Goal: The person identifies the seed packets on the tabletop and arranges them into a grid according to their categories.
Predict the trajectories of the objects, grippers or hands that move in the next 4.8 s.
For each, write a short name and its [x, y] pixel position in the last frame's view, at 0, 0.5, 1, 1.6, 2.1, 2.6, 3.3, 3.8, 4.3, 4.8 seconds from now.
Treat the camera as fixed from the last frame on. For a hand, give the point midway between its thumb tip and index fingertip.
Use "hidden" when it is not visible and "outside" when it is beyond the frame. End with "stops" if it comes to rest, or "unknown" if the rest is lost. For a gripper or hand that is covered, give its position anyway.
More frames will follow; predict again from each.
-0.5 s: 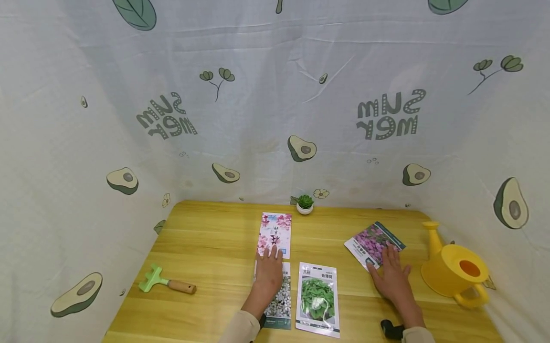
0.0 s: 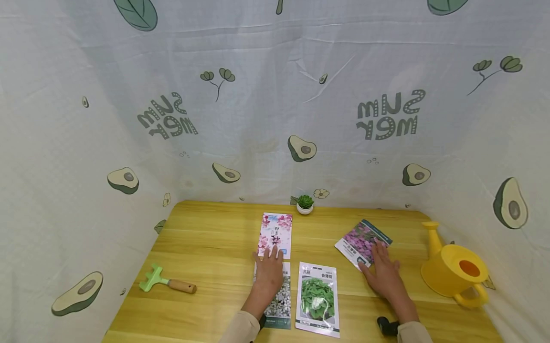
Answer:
purple flower seed packet: [363, 244] [355, 241] [347, 240] [339, 239] [331, 238] [325, 239] [316, 239] stops
right hand: [378, 256] [370, 255] [362, 251] [355, 249] [346, 248] [341, 247] [331, 245] stops

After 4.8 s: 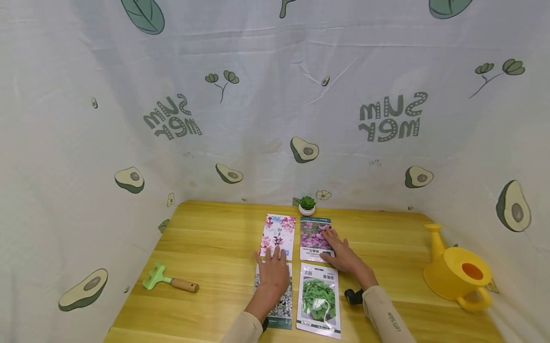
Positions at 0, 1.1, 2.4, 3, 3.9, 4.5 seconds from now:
left hand: [296, 260] [300, 285] [297, 292] [299, 295] [296, 272] [296, 272]
right hand: [332, 245] [324, 277] [321, 297] [321, 300] [325, 273] [325, 274]

